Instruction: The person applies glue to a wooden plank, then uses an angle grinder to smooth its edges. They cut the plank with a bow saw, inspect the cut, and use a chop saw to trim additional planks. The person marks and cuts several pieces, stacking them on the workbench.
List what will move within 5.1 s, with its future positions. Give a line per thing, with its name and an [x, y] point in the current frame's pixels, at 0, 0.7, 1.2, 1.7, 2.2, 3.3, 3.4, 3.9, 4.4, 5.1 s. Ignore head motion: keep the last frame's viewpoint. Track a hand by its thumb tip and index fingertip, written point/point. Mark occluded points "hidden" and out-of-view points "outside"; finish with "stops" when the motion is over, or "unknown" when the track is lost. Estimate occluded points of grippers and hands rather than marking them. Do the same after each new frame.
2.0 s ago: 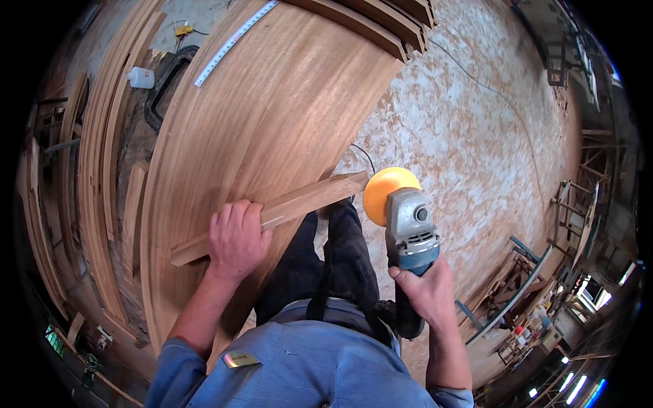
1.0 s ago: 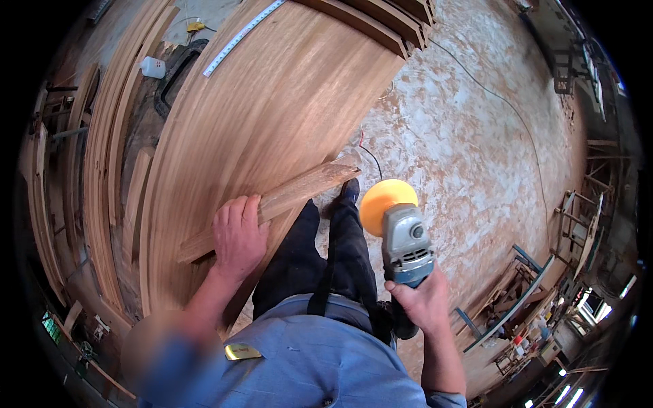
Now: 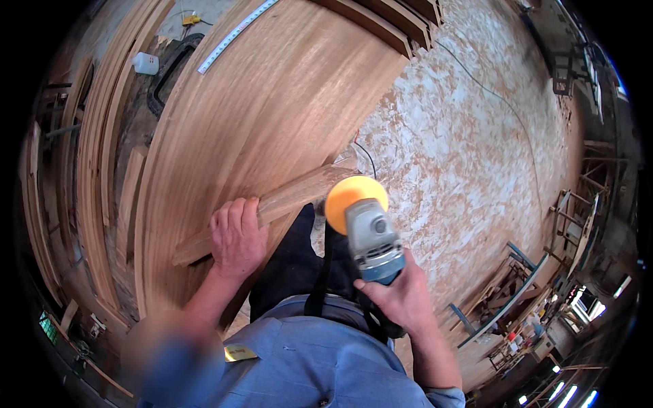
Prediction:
wooden plank with a notched end: [269, 208] [269, 206] [265, 205] [265, 204] [265, 207] [262, 205] [261, 204] [265, 201] [267, 167] [263, 164]
angle grinder with a yellow disc: [379, 257] [422, 236] [423, 248] [410, 231] [402, 222] [442, 222] [440, 228] [438, 231] [413, 226] [392, 218]
left hand: [263, 227]/[253, 197] [262, 221]/[249, 190] [258, 215]/[257, 186] [270, 219]/[256, 191] [271, 221]/[259, 192] [267, 218]/[255, 188] [264, 217]/[253, 186] [269, 222]/[257, 184] [256, 181]/[266, 155] [262, 175]/[265, 153]
right hand: [359, 280]/[386, 250] [400, 255]/[418, 235] [399, 268]/[415, 245] [384, 254]/[404, 227] [378, 246]/[398, 219] [430, 233]/[426, 226] [431, 238]/[425, 228] [444, 235]/[424, 227] [430, 215]/[398, 219] [408, 198]/[376, 207]

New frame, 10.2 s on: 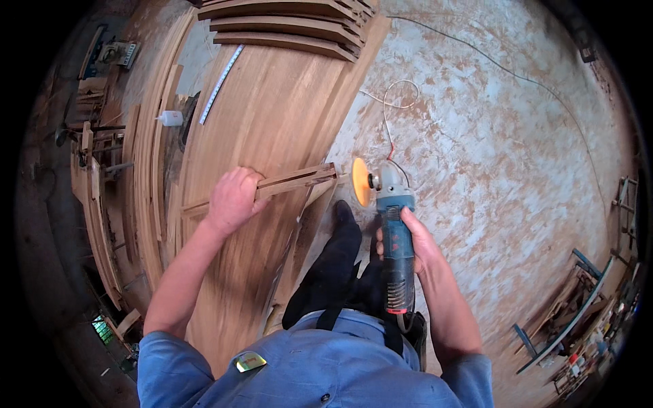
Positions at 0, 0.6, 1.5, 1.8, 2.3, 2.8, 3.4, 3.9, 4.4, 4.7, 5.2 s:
wooden plank with a notched end: [260, 189] [243, 207] [204, 277] [201, 289] [206, 288] [208, 279] [205, 280] [212, 270] [294, 272] [437, 301] [508, 306]
angle grinder with a yellow disc: [396, 227] [471, 212] [322, 156] [282, 153] [271, 150] [272, 148] [273, 146] [267, 146] [247, 158] [247, 158] hidden
left hand: [264, 196]/[260, 180] [247, 222]/[236, 210] [216, 290]/[197, 278] [217, 299]/[190, 286] [220, 299]/[190, 280] [215, 293]/[205, 265] [207, 286]/[210, 271] [207, 276]/[217, 262] [297, 267]/[312, 256] [440, 306]/[445, 266] [510, 301]/[543, 288]
right hand: [404, 205]/[382, 218] [480, 193]/[467, 190] [323, 163]/[342, 158] [273, 166]/[295, 150] [264, 162]/[283, 150] [265, 162]/[290, 152] [274, 169]/[293, 139] [286, 160]/[294, 115] [318, 286]/[324, 214] [490, 283]/[478, 258] [538, 297]/[529, 282]

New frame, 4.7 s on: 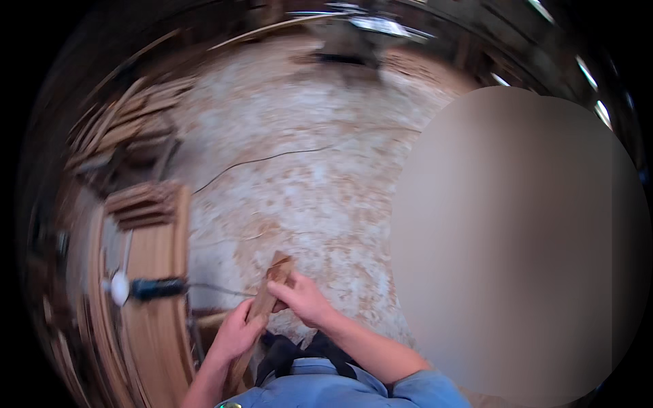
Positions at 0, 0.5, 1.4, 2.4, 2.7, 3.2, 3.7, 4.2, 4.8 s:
wooden plank with a notched end: [257, 316] [344, 293] [443, 204] [492, 175] [510, 160] stops
wooden bow saw with red cord: hidden hidden hidden hidden hidden [531, 194] [531, 194] [529, 186] [537, 175]
left hand: [266, 320]/[257, 296] [352, 289]/[370, 257] [450, 216]/[465, 197] [506, 195]/[502, 188] [517, 181]/[518, 176] stops
right hand: [268, 282]/[267, 277] [370, 265]/[361, 265] [471, 246]/[464, 245] [518, 267]/[513, 271] [531, 249]/[528, 252] [536, 209]/[536, 213] [534, 206]/[534, 214] [531, 206]/[533, 206] [536, 188]/[537, 189]

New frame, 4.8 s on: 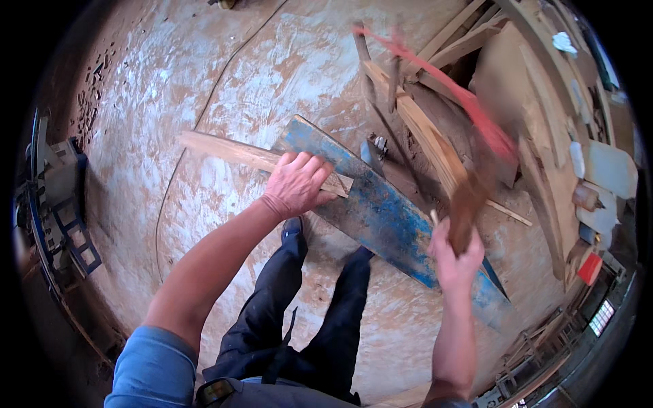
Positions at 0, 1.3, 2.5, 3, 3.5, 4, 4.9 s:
wooden bow saw with red cord: [426, 138] [407, 217] [406, 221] [410, 219] [408, 223] [408, 223] [398, 201]
right hand: [430, 237]/[439, 231] [380, 330]/[367, 321] [378, 333]/[366, 323] [377, 334]/[367, 324] [375, 337]/[365, 326] [374, 333]/[362, 323] [365, 308]/[356, 299]

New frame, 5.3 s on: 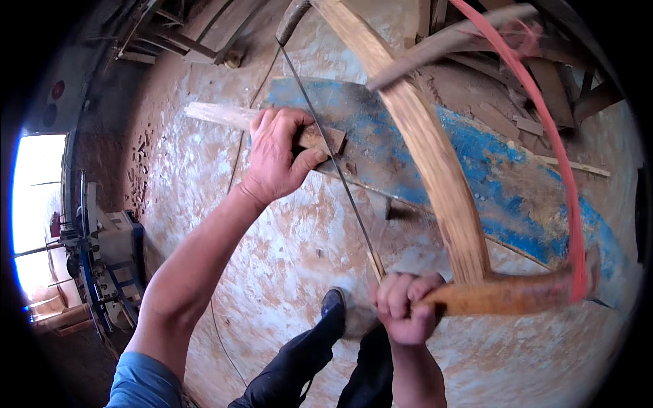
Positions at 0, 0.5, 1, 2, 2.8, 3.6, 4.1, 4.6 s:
wooden plank with a notched end: [263, 122] [264, 122] [269, 130] [266, 129] [254, 151] [146, 249] [168, 287] [99, 294]
wooden bow saw with red cord: [413, 117] [404, 119] [429, 173] [444, 144] [571, 110] [423, 87] [411, 109] hidden
left hand: [325, 155]/[308, 122] [327, 158]/[306, 124] [335, 171]/[312, 131] [325, 165]/[304, 126] [311, 179]/[312, 154] [165, 257]/[137, 241] [187, 285]/[163, 271] [97, 253]/[94, 255]
right hand: [429, 318]/[413, 306] [417, 304]/[404, 289] [431, 357]/[417, 340] [467, 300]/[441, 300] outside [422, 101]/[441, 97] [417, 113]/[431, 117] [366, 95]/[366, 90]

